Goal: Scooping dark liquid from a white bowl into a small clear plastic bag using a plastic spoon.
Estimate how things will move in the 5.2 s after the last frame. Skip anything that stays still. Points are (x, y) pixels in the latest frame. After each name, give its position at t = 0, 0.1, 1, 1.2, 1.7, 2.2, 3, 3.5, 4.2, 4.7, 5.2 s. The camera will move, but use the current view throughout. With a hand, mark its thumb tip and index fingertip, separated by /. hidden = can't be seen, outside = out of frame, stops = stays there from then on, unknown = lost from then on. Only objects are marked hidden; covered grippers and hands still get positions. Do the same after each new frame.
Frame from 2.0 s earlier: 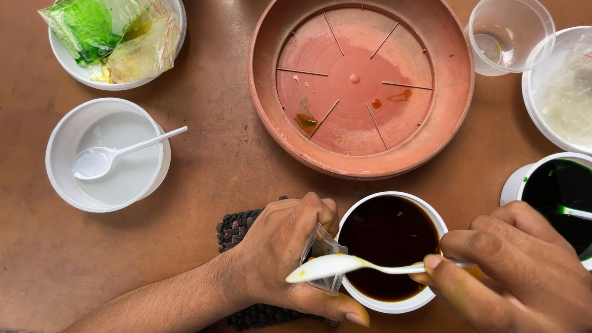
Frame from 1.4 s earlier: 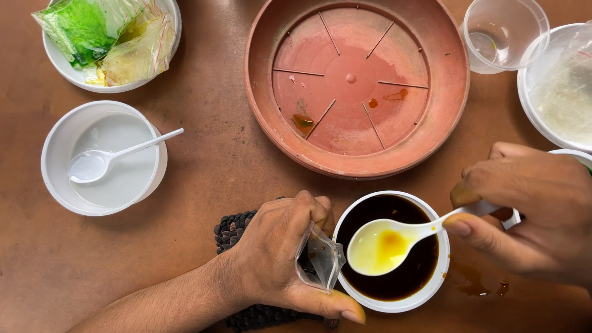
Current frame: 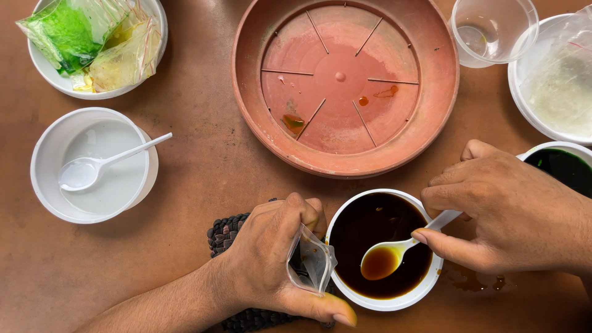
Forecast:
yellow-stained white plastic spoon: (414, 240) (416, 241) (433, 256) (432, 249) (431, 246) (416, 247) (376, 252) (373, 262) (387, 256) (452, 201) (432, 237)
small clear plastic zip bag: (311, 260) (311, 260) (313, 259) (313, 259) (316, 261) (312, 264) (316, 277) (316, 272) (311, 269) (269, 274) (303, 279)
left hand: (347, 326)/(305, 234) (346, 324)/(305, 234) (347, 325)/(308, 236) (348, 325)/(308, 233) (350, 326)/(313, 234) (351, 327)/(315, 237) (352, 326)/(314, 237) (349, 326)/(311, 235) outside/(306, 242) (288, 325)/(290, 240) (344, 332)/(317, 246)
right hand: (416, 237)/(464, 230) (419, 238)/(466, 231) (431, 252)/(479, 240) (435, 244)/(482, 229) (450, 244)/(468, 222) (439, 268)/(452, 219) (401, 270)/(410, 229) (404, 271)/(417, 237) (424, 270)/(425, 240) (487, 219)/(486, 193) (475, 254)/(469, 246)

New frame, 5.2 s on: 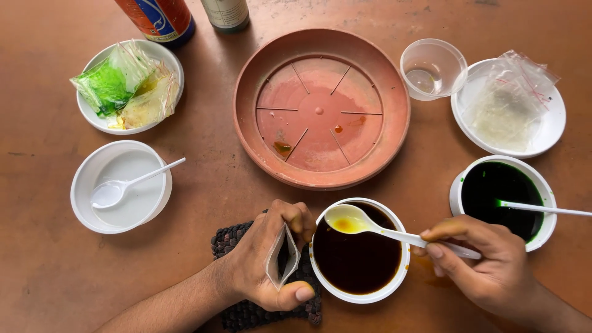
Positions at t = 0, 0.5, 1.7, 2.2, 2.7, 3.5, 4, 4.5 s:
yellow-stained white plastic spoon: (398, 236) (405, 245) (405, 238) (402, 243) (405, 253) (410, 257) (413, 256) (438, 246)
small clear plastic zip bag: (283, 256) (291, 257) (292, 256) (292, 257) stops
left hand: (311, 290)/(295, 235) (318, 296)/(298, 242) (316, 292)/(297, 239) (316, 294)/(298, 240) (317, 294)/(298, 241) (319, 296)/(300, 242) (318, 296)/(299, 242) (327, 295)/(296, 244)
right hand: (431, 247)/(427, 241) (449, 257)/(440, 244) (443, 234)/(425, 226) (438, 235)/(419, 230) (436, 240)/(418, 240) (439, 239)/(423, 244) (445, 238)/(427, 238) (491, 223)/(469, 221)

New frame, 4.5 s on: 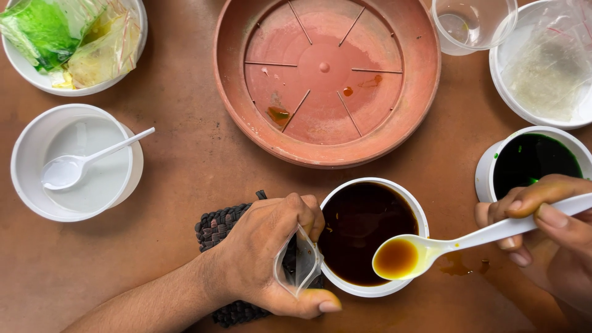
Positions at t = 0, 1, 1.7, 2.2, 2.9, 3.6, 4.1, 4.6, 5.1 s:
yellow-stained white plastic spoon: (472, 240) (417, 225) (400, 241) (436, 196) (402, 203) (399, 221) (400, 223) (402, 225) (405, 224)
small clear plastic zip bag: (298, 262) (299, 248) (300, 251) (292, 255) (295, 258) stops
left hand: (339, 308)/(298, 240) (349, 280)/(299, 219) (347, 283)/(299, 221) (339, 300)/(293, 228) (340, 305)/(296, 234) (341, 306)/(298, 233) stops
right hand: (546, 215)/(518, 212) (490, 201)/(452, 199) (438, 244)/(403, 221) (486, 164)/(454, 167) (424, 177)/(407, 187) (413, 195)/(399, 209) (414, 195)/(402, 209) (417, 195)/(406, 208) (424, 189)/(410, 203)

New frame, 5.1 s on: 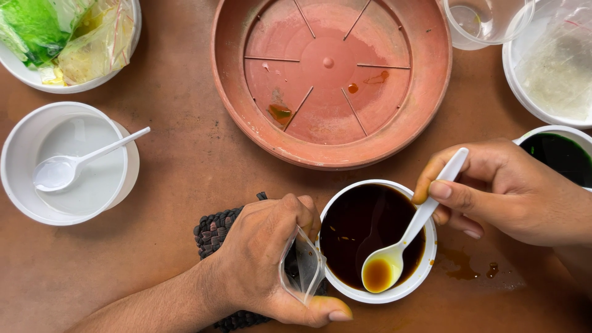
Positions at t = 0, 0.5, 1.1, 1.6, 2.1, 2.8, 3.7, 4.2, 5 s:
yellow-stained white plastic spoon: (413, 227) (454, 225) (433, 228) (416, 272) (436, 236) (425, 180) (405, 212) (407, 219) (409, 224)
small clear plastic zip bag: (302, 265) (309, 264) (310, 265) (320, 265) (308, 259) stops
left hand: (347, 317)/(305, 236) (350, 319)/(311, 235) (361, 305)/(305, 241) (366, 299)/(309, 238) (357, 306)/(305, 233) (350, 314)/(305, 234) stops
right hand: (434, 190)/(419, 204) (510, 173)/(476, 183) (510, 200)/(477, 191) (480, 277)/(446, 290) (539, 223)/(497, 202) (460, 140)/(437, 157) (420, 177)/(405, 197) (416, 181)/(403, 201) (420, 182)/(407, 204)

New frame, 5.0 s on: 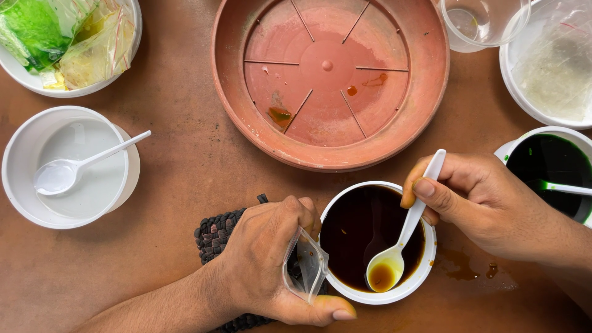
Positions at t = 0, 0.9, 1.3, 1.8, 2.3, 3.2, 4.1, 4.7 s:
yellow-stained white plastic spoon: (408, 227) (449, 226) (432, 234) (385, 287) (455, 197) (415, 208) (408, 223) (407, 227)
small clear plastic zip bag: (305, 264) (309, 264) (312, 264) (319, 267) (306, 268) stops
left hand: (350, 316)/(305, 237) (355, 318)/(306, 239) (363, 303)/(305, 239) (370, 302)/(308, 244) (350, 327)/(307, 242) stops
right hand: (418, 185)/(406, 207) (520, 178)/(484, 187) (514, 219)/(475, 202) outside/(424, 310) (530, 149)/(485, 165) (435, 164)/(420, 190) (414, 180)/(403, 207) (412, 182)/(401, 208)

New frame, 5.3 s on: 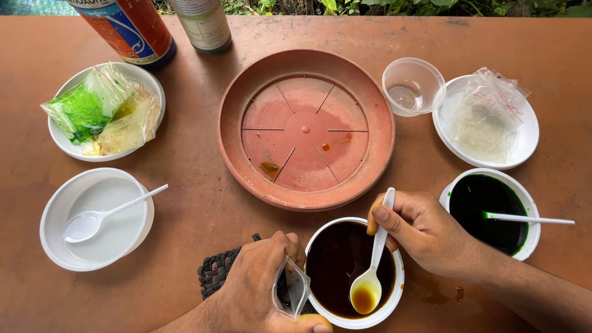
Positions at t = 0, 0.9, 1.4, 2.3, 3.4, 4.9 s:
yellow-stained white plastic spoon: (377, 252) (381, 248) (381, 247) (382, 244) (377, 284) (377, 240)
right hand: (375, 210)/(371, 234) (381, 198)/(378, 227) (383, 197)/(379, 224) (389, 191)/(381, 218) (450, 302)/(411, 274) (382, 205)/(377, 225)

